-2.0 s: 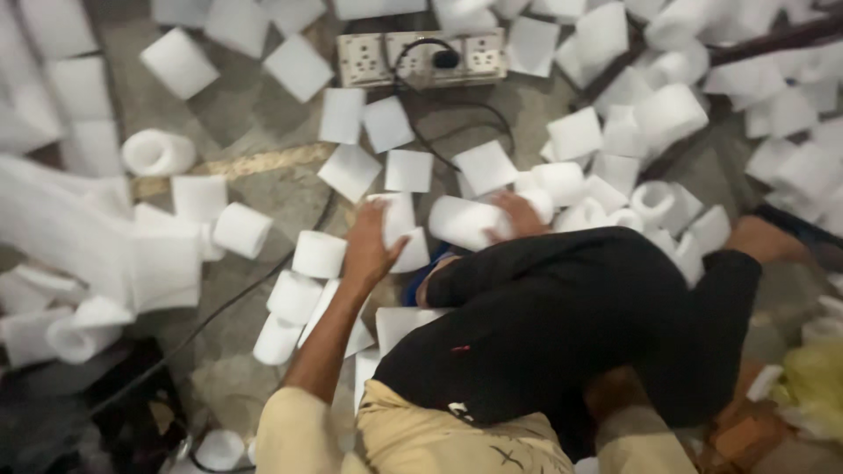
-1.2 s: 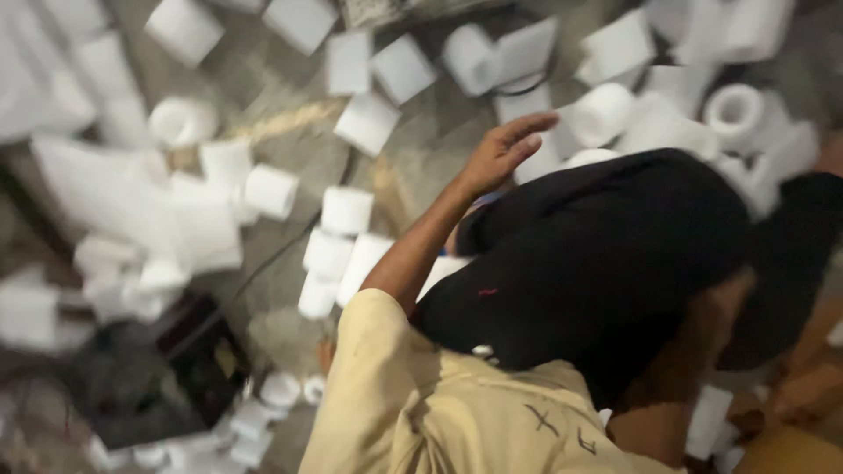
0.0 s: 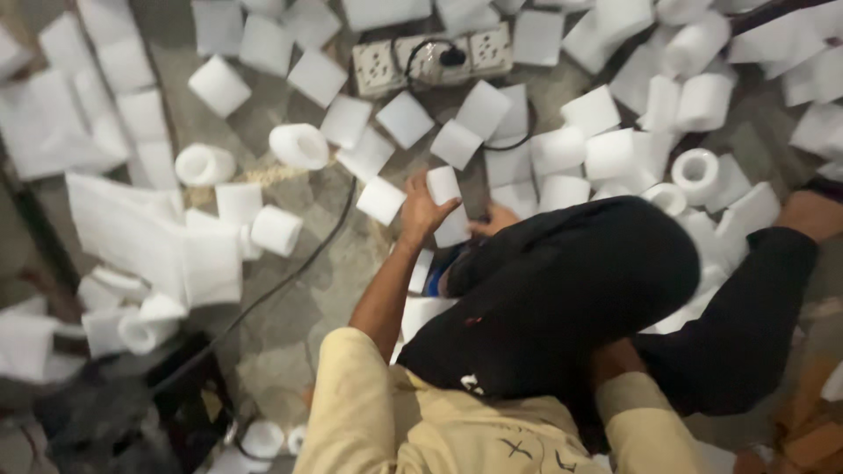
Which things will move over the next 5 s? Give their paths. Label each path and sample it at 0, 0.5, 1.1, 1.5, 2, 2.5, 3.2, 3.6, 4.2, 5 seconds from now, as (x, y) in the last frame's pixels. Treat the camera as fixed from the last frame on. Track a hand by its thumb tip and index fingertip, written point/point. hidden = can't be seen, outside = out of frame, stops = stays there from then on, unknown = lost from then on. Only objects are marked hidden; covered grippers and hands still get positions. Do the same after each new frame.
white foam tube: hidden hidden hidden hidden hidden hidden (602, 256) (628, 300) (751, 240) (794, 117)
white foam square: hidden hidden hidden hidden hidden hidden hidden hidden (763, 352) (796, 147)
long white foam tube: (448, 205) (546, 171) hidden hidden hidden hidden hidden hidden hidden hidden
white foam tube: hidden (478, 25) outside outside (687, 210) hidden hidden hidden hidden hidden
white foam tube: hidden hidden hidden hidden (642, 280) (729, 298) (638, 296) hidden hidden hidden
left hand: (458, 202)/(422, 170) (527, 199)/(514, 164) (379, 30)/outside (368, 22)/outside (594, 195)/(661, 154) (663, 266)/(696, 223) (580, 288)/(601, 241) (622, 320)/(613, 286) (741, 233)/(788, 192) (778, 155)/(823, 47)
right hand: (474, 212)/(480, 190) (545, 219)/(573, 197) (607, 287)/(655, 268) (605, 284)/(667, 270) (607, 289)/(686, 269) (703, 293)/(745, 307) (612, 298)/(660, 285) (642, 387)/(668, 414) (780, 367)/(813, 322) (787, 174)/(786, 133)

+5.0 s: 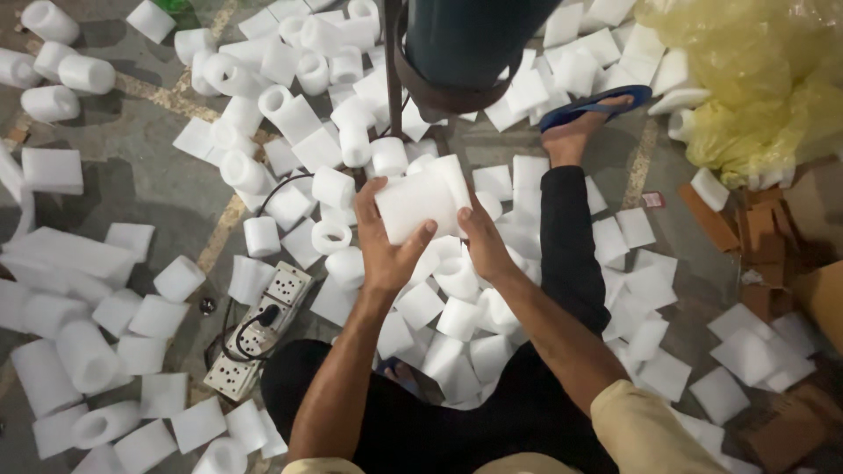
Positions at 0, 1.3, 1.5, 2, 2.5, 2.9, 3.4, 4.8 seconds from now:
white foam tube: (412, 207) (454, 249) (435, 237) (413, 204) (379, 140) (428, 205) hidden hidden
white foam square: (454, 192) (485, 216) (477, 223) (455, 187) (438, 150) (459, 194) hidden hidden
left hand: (431, 223)/(381, 181) (463, 288)/(427, 237) (437, 265)/(396, 192) (424, 221)/(381, 175) (385, 151)/(345, 117) (442, 224)/(407, 184) (478, 278)/(472, 250) (441, 243)/(423, 194)
right hand: (464, 208)/(447, 188) (496, 217)/(462, 208) (470, 266)/(479, 191) (465, 201)/(446, 183) (452, 133)/(426, 130) (453, 227)/(463, 176) (716, 226)/(699, 225) (504, 209)/(511, 180)

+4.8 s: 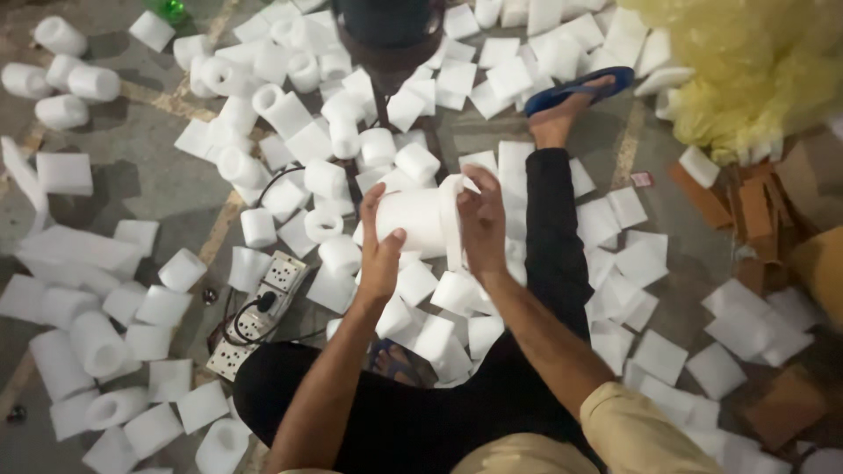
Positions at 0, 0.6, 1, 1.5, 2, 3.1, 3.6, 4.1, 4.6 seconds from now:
white foam tube: (410, 222) (362, 195) (325, 142) (346, 165) (397, 211) (324, 123) (404, 188) hidden hidden
white foam square: (453, 221) (413, 185) (391, 149) (395, 151) (439, 198) (394, 142) (435, 175) hidden hidden
left hand: (400, 230)/(382, 184) (376, 205)/(332, 171) (334, 141)/(292, 116) (365, 167)/(315, 140) (403, 240)/(360, 178) (328, 125)/(296, 100) (408, 205)/(378, 163) (479, 296)/(488, 249) (497, 314)/(501, 265)
right hand: (462, 196)/(470, 167) (417, 199)/(403, 188) (405, 124)/(376, 124) (413, 164)/(391, 167) (436, 232)/(438, 169) (409, 120)/(392, 124) (426, 210)/(433, 173) unknown

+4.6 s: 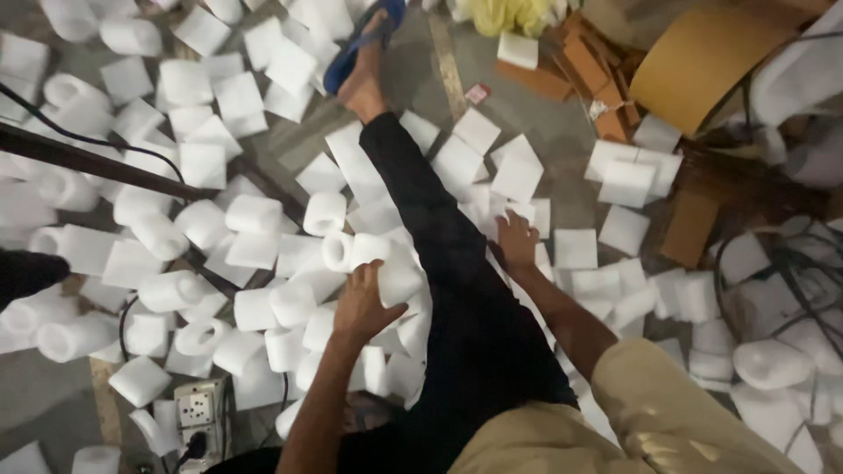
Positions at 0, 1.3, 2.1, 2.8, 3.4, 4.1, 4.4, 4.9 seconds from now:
white foam tube: (398, 279) (89, 356) (75, 345) (133, 364) (13, 346) (336, 319) hidden hidden
white foam square: hidden (180, 265) (114, 289) (172, 295) (146, 257) (330, 283) hidden hidden
left hand: (403, 309)/(378, 260) (116, 359)/(28, 345) (110, 343)/(17, 343) (156, 378)/(73, 362) (14, 352)/outside (261, 322)/(236, 286) (339, 310)/(314, 279) (353, 330)/(333, 314)
right hand: (488, 241)/(500, 218) (202, 274)/(193, 260) (153, 322)/(130, 262) (194, 308)/(160, 265) (131, 227)/(117, 242) (328, 267)/(320, 247) (495, 86)/(503, 68) (475, 253)/(474, 219)

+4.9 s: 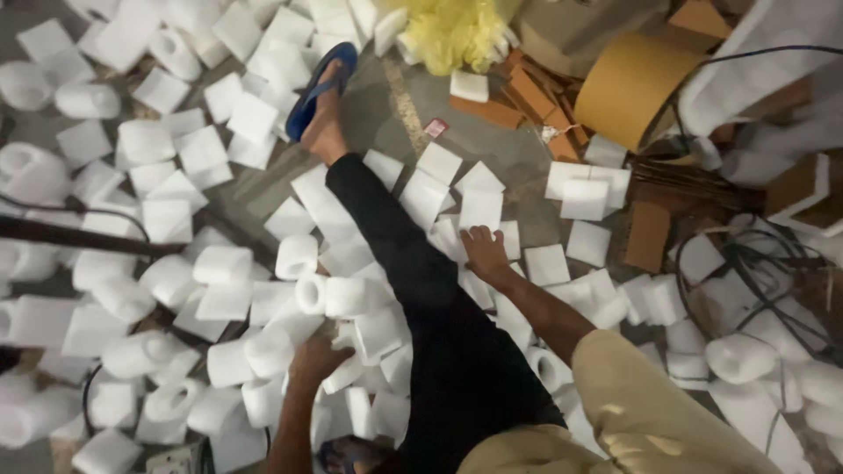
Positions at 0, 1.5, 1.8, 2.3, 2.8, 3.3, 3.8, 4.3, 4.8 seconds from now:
white foam tube: hidden (137, 386) (73, 390) outside (131, 395) (134, 392) (45, 380) (46, 343) (351, 344)
white foam square: hidden (176, 337) (155, 297) (97, 292) (190, 301) (187, 310) (134, 276) (79, 301) (346, 304)
left hand: (352, 350)/(331, 336) (160, 391)/(86, 381) (96, 391)/(16, 393) outside (189, 391)/(55, 427) (169, 401)/(66, 394) (48, 382)/outside (1, 370)/outside (234, 330)/(216, 310)
right hand: (468, 265)/(464, 233) (198, 366)/(164, 300) (173, 305)/(165, 297) (85, 278)/(85, 275) (211, 288)/(179, 303) (204, 321)/(170, 285) (161, 267)/(151, 278) (122, 276)/(125, 268) (329, 279)/(333, 276)

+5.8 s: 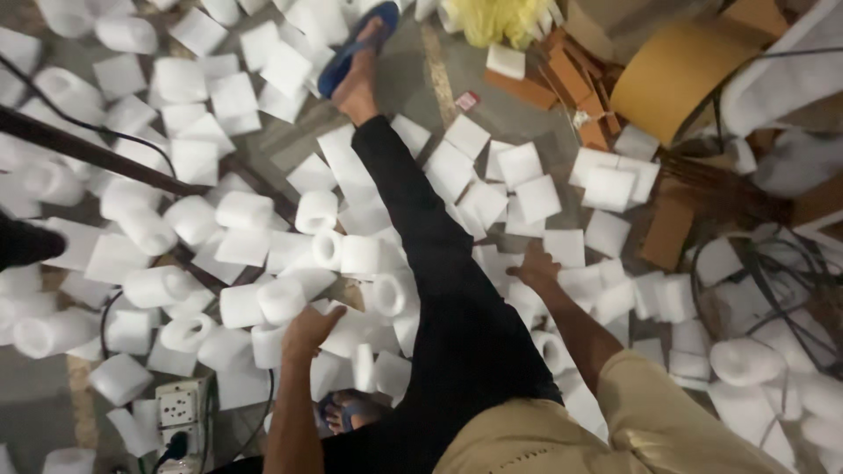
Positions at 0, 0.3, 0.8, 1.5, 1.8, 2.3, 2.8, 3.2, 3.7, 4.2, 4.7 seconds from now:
white foam tube: (345, 330) (329, 266) (190, 341) (76, 335) outside (81, 343) (155, 349) (133, 337) (8, 309) (128, 299) hidden
white foam square: hidden (487, 189) (250, 317) (174, 241) (133, 235) (162, 255) (195, 313) (187, 267) (116, 233) (150, 262) hidden
left hand: (345, 307)/(319, 313) (326, 305)/(302, 256) (189, 356)/(152, 320) (79, 335)/outside outside (138, 333)/(35, 345) (143, 389)/(96, 332) (153, 343)/(60, 332) outside (133, 315)/(75, 306) (307, 295)/(282, 271)
right hand: (505, 269)/(529, 240) (487, 204)/(499, 188) (271, 353)/(247, 274) (199, 240)/(193, 247) (134, 216)/(135, 222) (201, 274)/(182, 245) (242, 353)/(166, 264) (209, 286)/(182, 248) (119, 215)/(104, 233) (187, 292)/(186, 261) (483, 93)/(466, 91)

